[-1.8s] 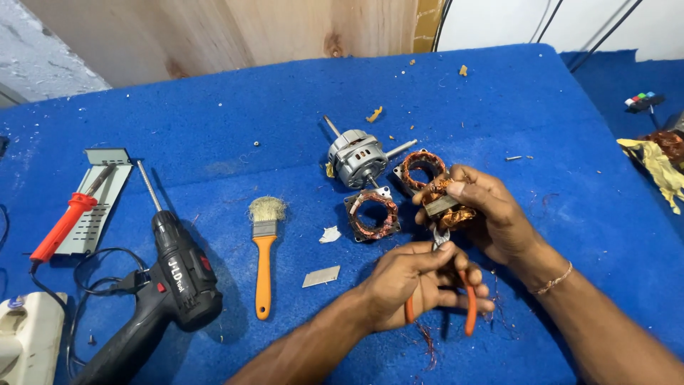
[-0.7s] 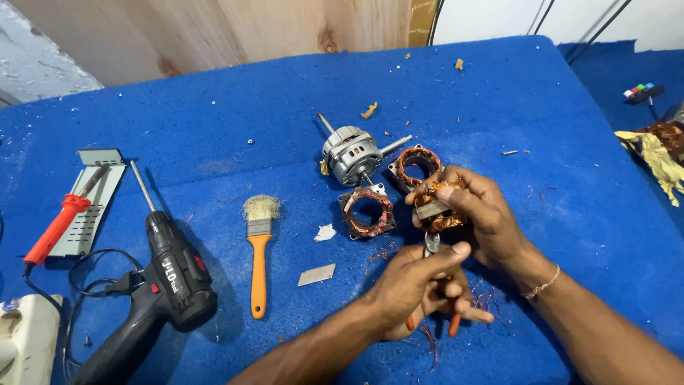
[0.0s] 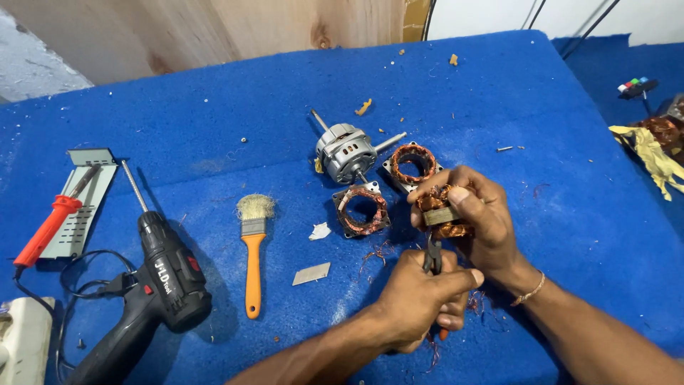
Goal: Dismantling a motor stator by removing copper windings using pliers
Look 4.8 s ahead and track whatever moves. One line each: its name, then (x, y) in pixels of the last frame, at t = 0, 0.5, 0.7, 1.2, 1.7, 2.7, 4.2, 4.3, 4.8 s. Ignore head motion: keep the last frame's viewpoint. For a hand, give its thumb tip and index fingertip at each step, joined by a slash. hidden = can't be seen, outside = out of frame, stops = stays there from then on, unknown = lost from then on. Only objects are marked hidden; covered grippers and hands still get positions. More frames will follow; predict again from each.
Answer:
orange-handled cutting pliers: (432, 278) (429, 261) (432, 258) (433, 256) (431, 249) (413, 224) stops
thick stator with copper windings: (445, 214) (450, 191) (457, 187) (450, 193) (449, 191) (424, 175) (463, 174) (465, 174) (458, 181)
left hand: (485, 273)/(438, 281) (444, 265)/(452, 253) (445, 232)/(467, 257) (398, 207)/(452, 270) (406, 202)/(437, 264) (381, 185)/(425, 233) (428, 229)/(427, 247) (429, 229)/(428, 246) (429, 220)/(438, 243)
right hand: (452, 194)/(451, 210) (461, 173)/(458, 188) (466, 168)/(458, 181) (462, 177)/(466, 193) (473, 174)/(444, 178) (450, 160)/(428, 169) (485, 125)/(441, 156) (486, 125)/(442, 156) (476, 134)/(431, 164)

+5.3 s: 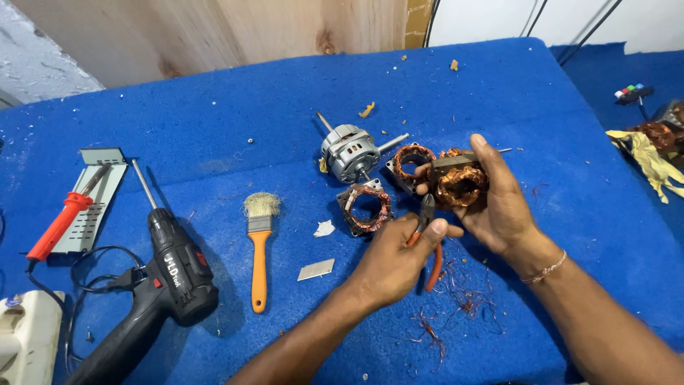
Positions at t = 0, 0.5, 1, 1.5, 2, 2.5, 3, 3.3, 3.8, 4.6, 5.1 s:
orange-handled cutting pliers: (425, 235) (431, 244) (427, 253) (416, 249) (415, 251) (420, 261) (421, 259) (427, 264) (435, 271) (429, 267) (424, 256)
thick stator with copper windings: (458, 179) (444, 186) (440, 186) (434, 186) (428, 189) (437, 200) (429, 192) (437, 198) (445, 208) (442, 209) (449, 194)
left hand: (447, 220)/(455, 264) (451, 230)/(465, 241) (443, 221)/(474, 248) (431, 217)/(451, 251) (442, 217)/(441, 252) (455, 230)/(435, 266) (447, 222)/(428, 256) (463, 235)/(434, 267) (477, 255)/(437, 278) (467, 254)/(445, 283) (458, 251)/(450, 271)
right hand: (476, 138)/(432, 164) (457, 156)/(436, 181) (439, 163)/(447, 189) (433, 170)/(433, 191) (423, 180)/(417, 198) (434, 174)/(421, 192) (433, 175)/(435, 187) (450, 169)/(465, 198) (437, 173)/(441, 207) (431, 167)/(428, 207) (444, 149)/(424, 190)

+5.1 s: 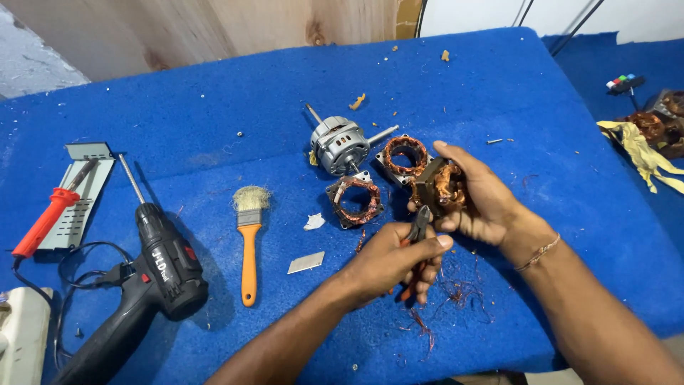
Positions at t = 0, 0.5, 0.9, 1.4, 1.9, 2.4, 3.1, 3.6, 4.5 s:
orange-handled cutting pliers: (415, 249) (419, 249) (421, 239) (426, 225) (437, 242) (438, 245) (442, 248) (440, 248) (429, 250)
thick stator with copper windings: (440, 187) (441, 183) (444, 178) (444, 174) (454, 170) (449, 176) stops
left hand: (448, 244)/(440, 263) (435, 247)/(444, 252) (435, 243)/(448, 239) (447, 222)/(457, 218) (452, 237)/(468, 244) (451, 239)/(468, 246) (454, 242)/(473, 250) (453, 244)/(471, 252) (437, 222)/(463, 237)
right hand: (435, 142)/(416, 183) (435, 139)/(417, 176) (449, 131)/(421, 165) (470, 128)/(416, 165) (477, 126)/(424, 159) (463, 135)/(423, 171) (455, 143)/(419, 177) (458, 141)/(416, 172) (472, 146)/(441, 150)

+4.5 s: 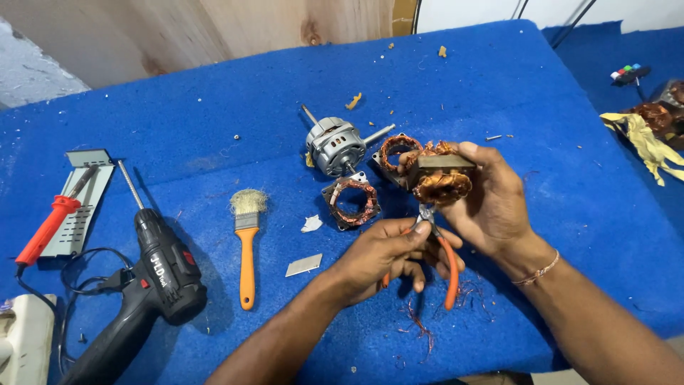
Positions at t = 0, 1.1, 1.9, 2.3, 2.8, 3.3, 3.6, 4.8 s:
orange-handled cutting pliers: (425, 250) (431, 251) (426, 258) (429, 260) (434, 265) (432, 264) (438, 271) (426, 258)
thick stator with copper windings: (440, 174) (439, 179) (438, 182) (444, 190) (448, 193) (444, 194) (450, 198) (435, 187)
left hand: (432, 222)/(460, 237) (426, 216)/(454, 225) (439, 227)/(428, 250) (467, 234)/(441, 255) (472, 237)/(447, 258) (478, 252)/(436, 264) (490, 277)/(442, 273) (463, 245)/(468, 256)
right hand: (467, 144)/(436, 148) (468, 157)/(405, 159) (468, 155)/(433, 157) (466, 151)/(422, 172) (464, 152)/(419, 177) (454, 152)/(412, 183) (452, 153)/(425, 193) (449, 148)/(412, 172)

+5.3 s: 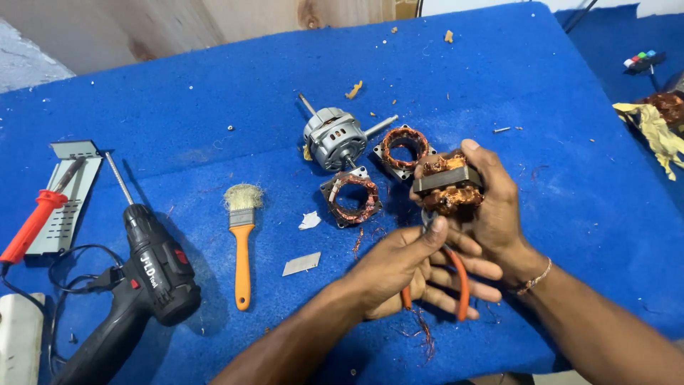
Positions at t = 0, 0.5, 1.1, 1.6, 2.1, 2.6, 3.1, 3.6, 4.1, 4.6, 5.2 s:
orange-handled cutting pliers: (432, 259) (428, 260) (413, 254) (423, 247) (425, 257) (436, 267) (430, 266) (435, 268) (431, 258) (404, 234) (401, 232)
thick stator with copper windings: (447, 184) (444, 188) (439, 185) (449, 179) (442, 184) (452, 191) (449, 191) (456, 195) (458, 189) (450, 177) (431, 192)
left hand: (445, 219)/(477, 252) (444, 228)/(474, 257) (427, 218)/(452, 241) (439, 239)/(461, 231) (432, 233)/(436, 255) (482, 256)/(441, 270) (476, 267)/(431, 267) (491, 266)/(438, 273) (475, 269)/(435, 266) (443, 250)/(410, 243) (417, 245)/(403, 253)
right hand: (469, 140)/(419, 170) (467, 145)/(423, 170) (461, 152)/(425, 165) (474, 131)/(428, 164) (464, 145)/(422, 165) (464, 144)/(421, 178) (454, 147)/(425, 172) (468, 149)/(431, 174) (497, 142)/(452, 163) (483, 140)/(450, 157) (437, 157)/(410, 164)

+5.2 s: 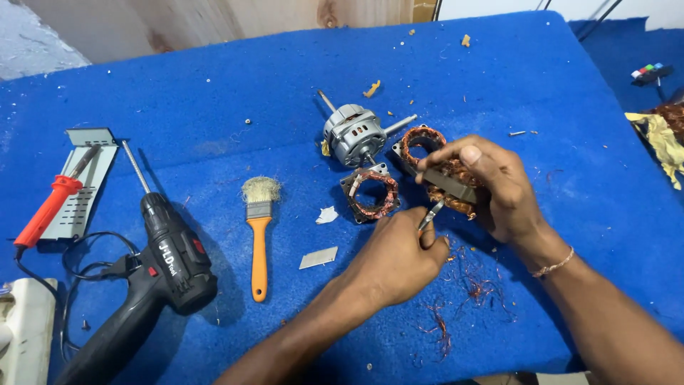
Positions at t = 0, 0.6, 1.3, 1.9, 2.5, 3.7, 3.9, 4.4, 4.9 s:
orange-handled cutting pliers: (421, 227) (433, 228) (436, 233) (439, 229) (442, 233) (456, 247) (454, 246) (446, 251) (428, 258)
thick stator with copper windings: (454, 188) (466, 184) (469, 183) (482, 175) (480, 158) (468, 166) (465, 170) (457, 183) (439, 199)
left hand: (437, 240)/(423, 248) (448, 235)/(459, 230) (453, 223)/(465, 232) (456, 220)/(471, 234) (459, 219)/(478, 241) (473, 249)/(488, 240) (473, 249)/(482, 249) (460, 252)/(471, 255) (446, 262)/(452, 272)
right hand: (463, 153)/(433, 161) (479, 149)/(454, 161) (478, 132)/(447, 152) (507, 124)/(448, 139) (544, 120)/(457, 130) (504, 137)/(461, 135) (499, 149)/(457, 141) (474, 181)/(448, 159) (447, 189)/(422, 178)

